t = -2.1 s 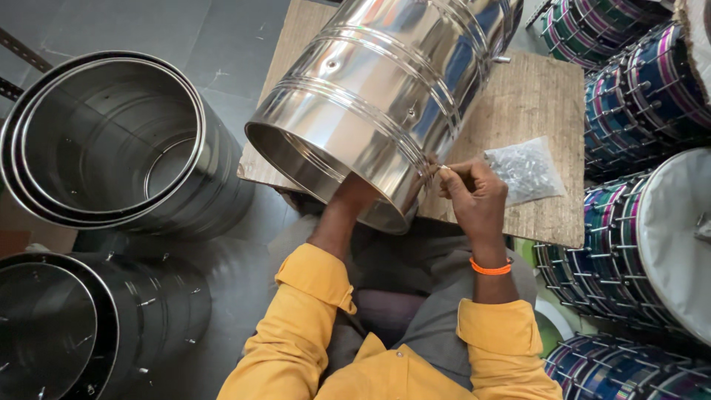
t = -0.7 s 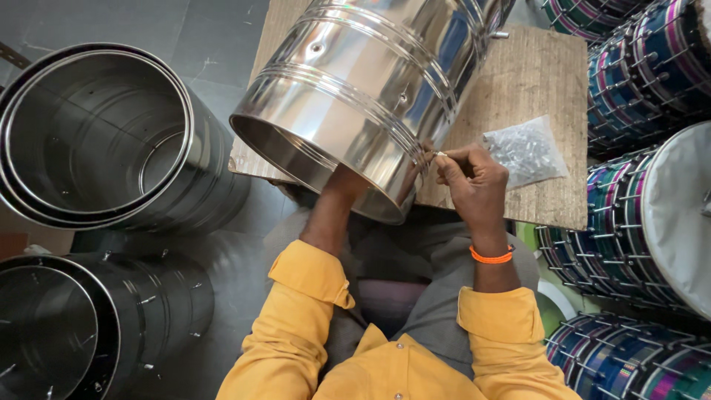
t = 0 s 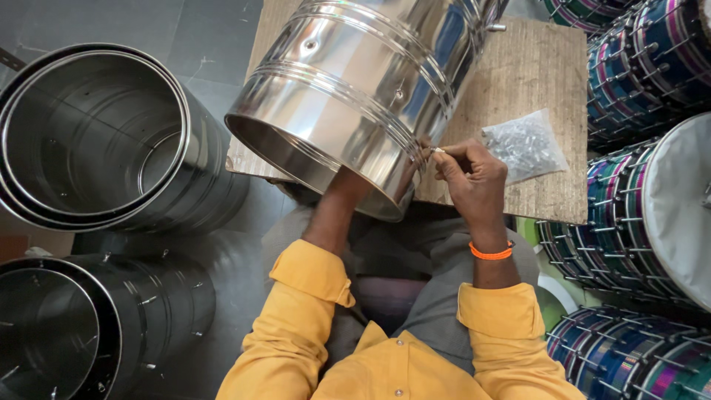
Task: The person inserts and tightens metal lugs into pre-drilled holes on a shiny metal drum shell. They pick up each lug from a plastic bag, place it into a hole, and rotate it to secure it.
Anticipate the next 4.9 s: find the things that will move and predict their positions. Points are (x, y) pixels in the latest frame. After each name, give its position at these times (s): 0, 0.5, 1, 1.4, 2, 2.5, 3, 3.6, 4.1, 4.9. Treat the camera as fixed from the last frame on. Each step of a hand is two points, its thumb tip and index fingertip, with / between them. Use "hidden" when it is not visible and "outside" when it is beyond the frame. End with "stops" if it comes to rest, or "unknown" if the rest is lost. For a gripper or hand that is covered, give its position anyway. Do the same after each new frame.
left hand: (398, 160)/(399, 138) (376, 142)/(389, 126) (394, 152)/(394, 128) (403, 161)/(403, 138) (402, 157)/(402, 137) (403, 154)/(402, 137) (403, 153)/(404, 133) (406, 158)/(408, 137) (407, 154)/(410, 133) (402, 155)/(403, 132)

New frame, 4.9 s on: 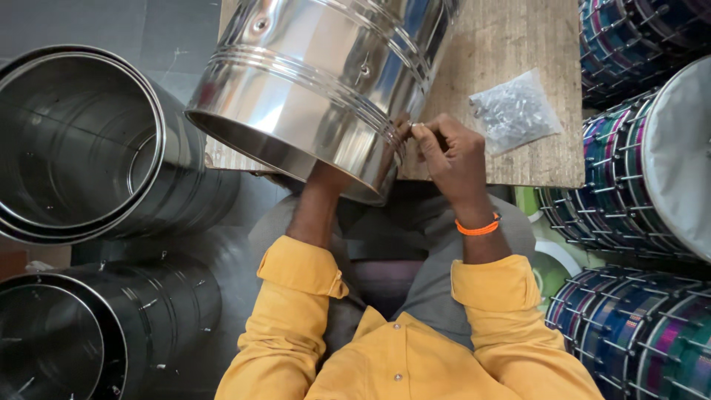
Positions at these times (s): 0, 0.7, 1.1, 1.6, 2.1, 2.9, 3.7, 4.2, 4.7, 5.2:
shiny steel drum shell: (324, 69) (325, 70) (323, 72) (327, 69) (322, 70) (320, 65) (316, 56) (318, 56) stops
left hand: (381, 134)/(380, 110) (383, 133)/(379, 108) (392, 139)/(391, 112) (382, 131)/(377, 104) (386, 136)/(382, 107) (384, 136)/(377, 107) (376, 140)/(368, 113) (350, 134)/(351, 113) (344, 126)/(342, 111) (337, 127)/(336, 114)
right hand: (417, 125)/(421, 137) (419, 124)/(421, 137) (415, 139)/(422, 122) (424, 116)/(420, 138) (421, 129)/(425, 118) (429, 125)/(432, 130) (459, 113)/(443, 130) (496, 113)/(483, 101) (474, 115)/(477, 110) (482, 113)/(483, 104)

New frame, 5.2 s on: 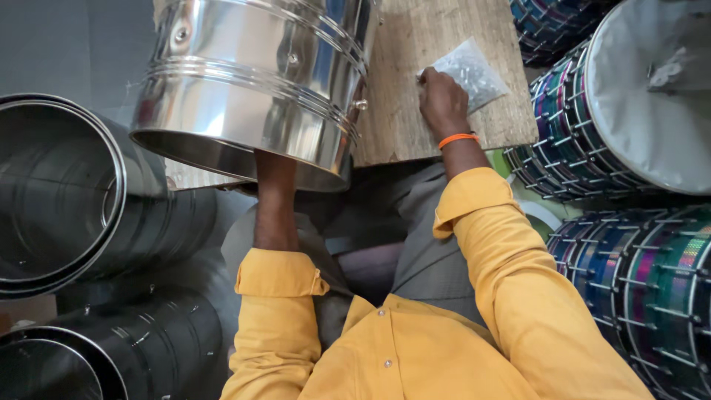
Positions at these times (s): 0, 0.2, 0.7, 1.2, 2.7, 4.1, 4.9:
shiny steel drum shell: (258, 61) (267, 54) (264, 51) (268, 67) (257, 105) stops
small metal lug: hidden hidden hidden hidden (397, 152) (359, 163) (359, 158)
left hand: (292, 131)/(288, 119) (288, 128)/(282, 117) (289, 151)/(295, 145) (335, 190)/(339, 185) (399, 179)/(379, 144) (346, 176)/(341, 166) (346, 171)/(339, 159)
right hand: (427, 88)/(426, 79) (431, 85)/(421, 76) (424, 93)/(422, 94) (420, 96)/(422, 96) (408, 137)/(407, 133) (365, 174)/(361, 156) (362, 167)/(359, 148)

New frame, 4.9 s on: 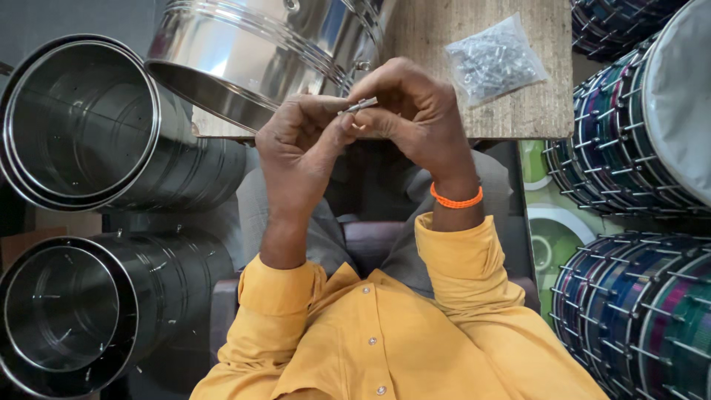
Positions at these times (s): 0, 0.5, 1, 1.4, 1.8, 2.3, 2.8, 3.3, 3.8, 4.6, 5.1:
shiny steel drum shell: (278, 33) (278, 33) (278, 33) (250, 40) (267, 24) (288, 9) (286, 11) (283, 8) (292, 9) (313, 15) (309, 5)
small metal lug: (361, 106) (354, 106) (378, 71) (291, 11) (274, 20) (279, 27) (279, 29) (279, 29) (281, 32) (292, 41) (297, 42)
left hand: (346, 118)/(341, 105) (339, 117)/(335, 105) (263, 128)/(268, 124) (267, 102)/(266, 85) (303, 65)/(284, 45) (325, 62)/(313, 47) (328, 54)/(315, 36) (326, 51)/(315, 33) (329, 50)/(317, 31) (336, 58)/(333, 41) (343, 51)/(335, 34)
right hand: (361, 114)/(362, 93) (357, 114)/(357, 89) (378, 65)/(388, 57) (311, 8)/outside (285, 18)/(271, 1) (287, 25)/(277, 13) (285, 22)/(272, 13) (287, 24)/(278, 16) (288, 27)/(279, 18) (290, 37)/(309, 35) (291, 27)/(317, 26)

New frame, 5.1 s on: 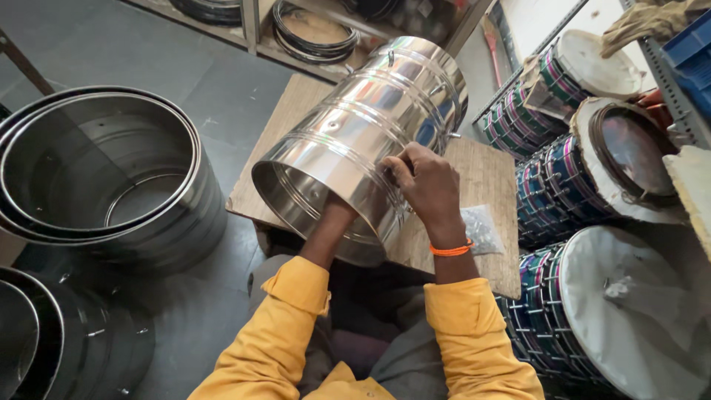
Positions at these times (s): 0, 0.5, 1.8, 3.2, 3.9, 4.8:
small metal lug: (384, 167) (383, 166) (384, 158) (388, 161) (395, 156) (397, 231)
left hand: (374, 178)/(370, 165) (377, 187)/(370, 176) (371, 178)/(366, 163) (372, 169)/(373, 153) (369, 164)/(371, 152) (293, 128)/(316, 130)
right hand: (387, 159)/(400, 164) (386, 158)/(400, 165) (384, 152)/(398, 158) (390, 157)/(389, 153) (390, 152)/(408, 164) (361, 254)/(407, 213)

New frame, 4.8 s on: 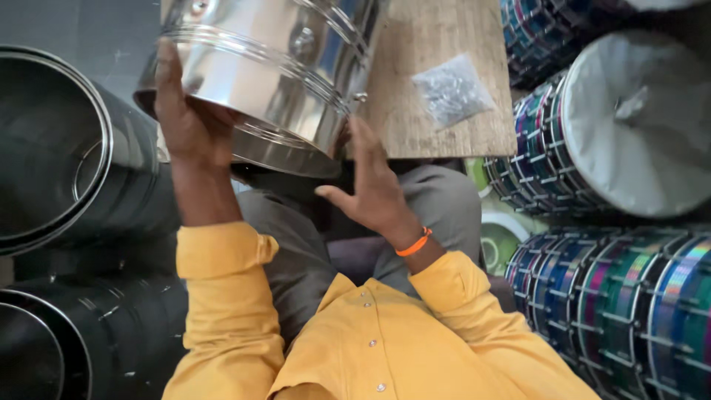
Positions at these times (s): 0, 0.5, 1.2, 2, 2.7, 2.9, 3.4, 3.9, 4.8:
shiny steel drum shell: (272, 56) (298, 45) (299, 68) (298, 68) (317, 63) (326, 64) stops
small metal lug: hidden hidden hidden (430, 93) (453, 89) (401, 122) (331, 197) (328, 198) (335, 191)
clear plastic bag of lugs: (453, 91) (453, 91) (461, 87) (463, 85) (470, 88) (497, 110) stops
left hand: (161, 55)/(202, 44) (332, 89)/(330, 86) (365, 163)/(352, 150) (353, 168)/(330, 169) (337, 188)/(324, 163) (326, 196)/(320, 175) (334, 210)/(329, 193) (330, 204)/(324, 193) (322, 198)/(322, 200)
right hand: (326, 182)/(362, 117) (338, 178)/(345, 148) (429, 113)/(445, 92) (440, 95)/(440, 91) (459, 80)/(462, 79) (412, 128)/(412, 121) (345, 195)/(347, 186) (344, 197)/(341, 185) (342, 195)/(339, 187)

